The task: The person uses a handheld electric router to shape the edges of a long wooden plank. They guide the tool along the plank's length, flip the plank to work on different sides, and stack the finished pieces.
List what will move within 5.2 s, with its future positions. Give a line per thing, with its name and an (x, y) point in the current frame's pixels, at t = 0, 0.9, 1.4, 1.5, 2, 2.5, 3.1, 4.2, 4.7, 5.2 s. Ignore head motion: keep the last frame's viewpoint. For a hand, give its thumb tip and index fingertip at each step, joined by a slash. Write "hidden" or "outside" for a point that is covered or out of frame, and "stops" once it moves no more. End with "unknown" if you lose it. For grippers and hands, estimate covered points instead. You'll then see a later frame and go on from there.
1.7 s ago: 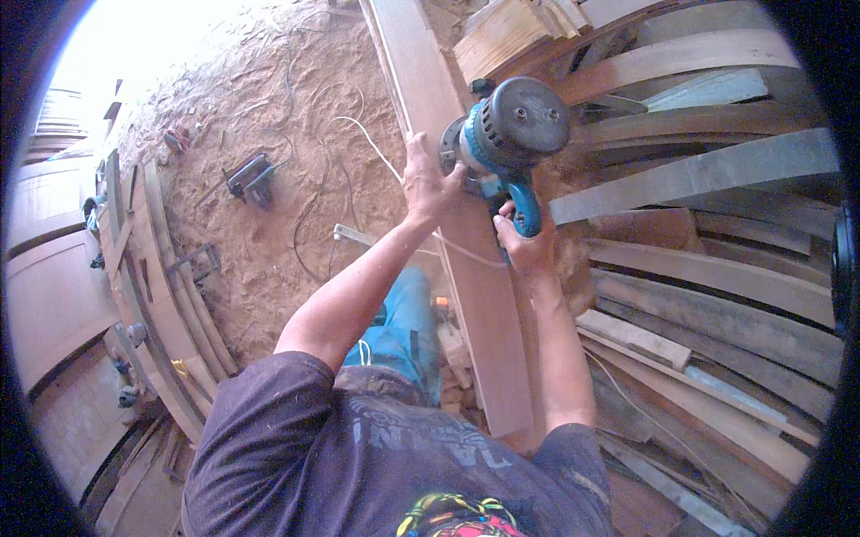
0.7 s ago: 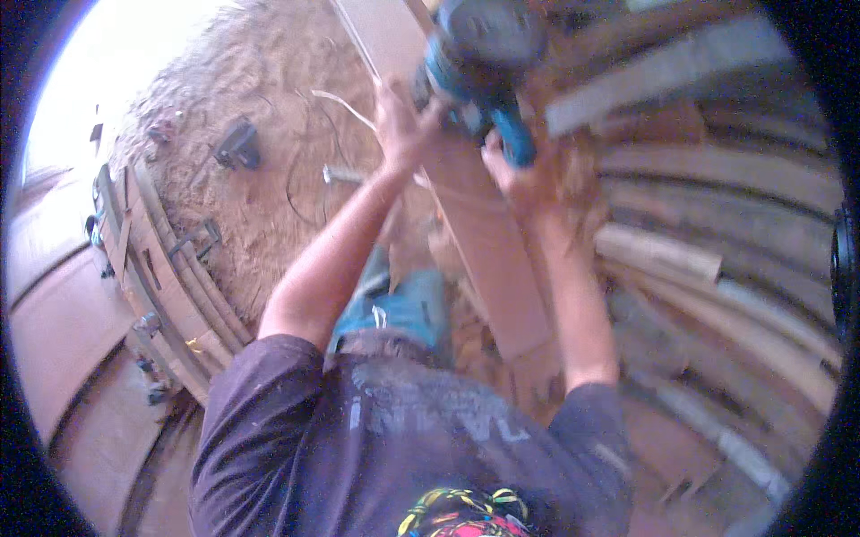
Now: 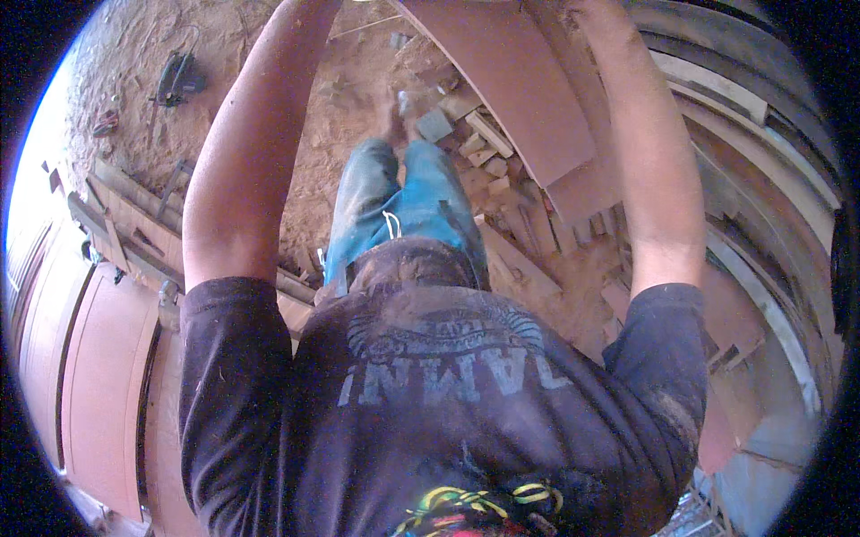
blue and grey electric router: hidden outside outside outside (547, 23) (584, 133) (597, 174) (586, 185) (610, 187) (604, 189)
left hand: outside outside outside outside (481, 66)/(408, 36) (524, 148)/(458, 108) (483, 189)/(420, 138) (455, 32)/outside (422, 43)/(350, 27) (440, 56)/(365, 37)
right hand: outside outside (491, 35)/(498, 18) (498, 48)/(506, 32) (551, 134)/(556, 130) (573, 216)/(577, 212) (573, 256)/(579, 244) (572, 259)/(578, 248) (582, 263)/(589, 253) (584, 252)/(591, 253)

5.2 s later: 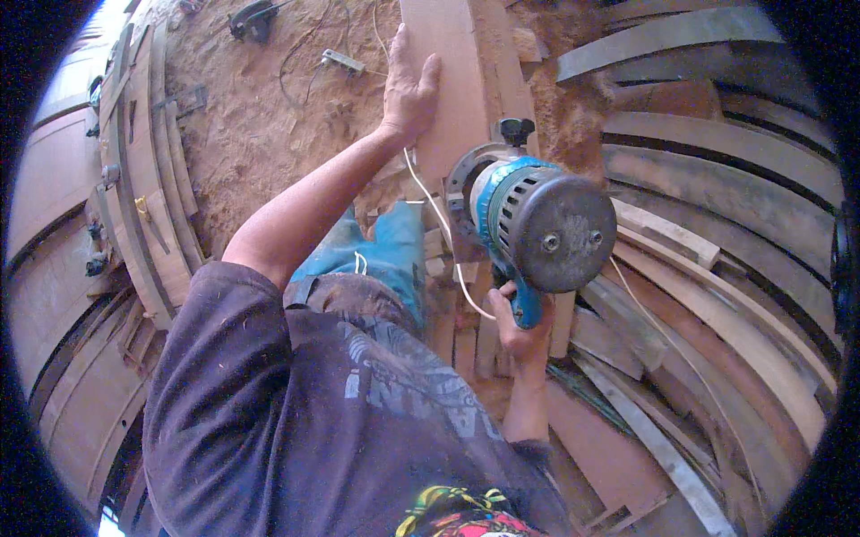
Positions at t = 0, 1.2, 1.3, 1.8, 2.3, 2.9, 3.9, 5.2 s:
blue and grey electric router: (532, 226) (537, 184) (536, 181) (534, 170) (533, 165) (533, 144) (534, 91) (530, 70)
white power cord: (447, 235) (447, 235) (447, 235) (447, 235) (447, 235) (447, 235) (447, 235) (365, 127)
left hand: (438, 60)/(400, 29) (436, 61)/(407, 31) (433, 60)/(405, 30) (425, 64)/(406, 35) (421, 68)/(402, 39) (422, 72)/(404, 44) (432, 77)/(407, 48) (341, 105)/(335, 97)
right hand: (494, 291)/(502, 294) (496, 260)/(502, 261) (495, 257)/(503, 258) (492, 244)/(500, 245) (490, 235)/(499, 236) (490, 215)/(500, 215) (495, 160)/(501, 162) (490, 142)/(498, 141)

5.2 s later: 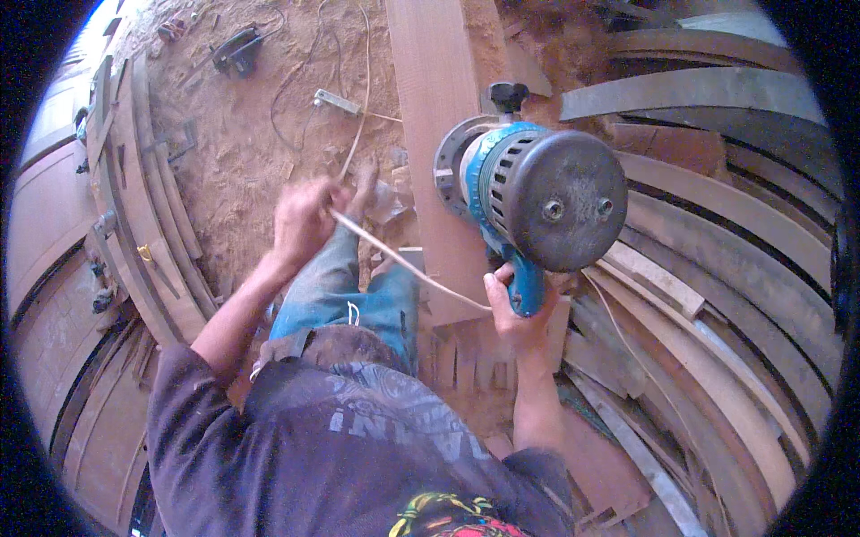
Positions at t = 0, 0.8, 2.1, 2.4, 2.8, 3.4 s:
blue and grey electric router: (536, 196) (535, 197) (532, 208) (537, 212) (533, 228) (530, 226)
white power cord: (370, 239) (400, 114) (367, 185) (369, 204) (359, 239) (365, 265)
left hand: (342, 209)/(335, 200) outside (397, 62)/(382, 35) (394, 88)/(380, 56) (375, 135)/(360, 90) (378, 187)/(363, 131)
right hand: (489, 279)/(496, 280) (498, 271)/(505, 271) (472, 287)/(480, 289) (472, 293)/(480, 297) (461, 314)/(467, 321) (455, 315)/(461, 326)

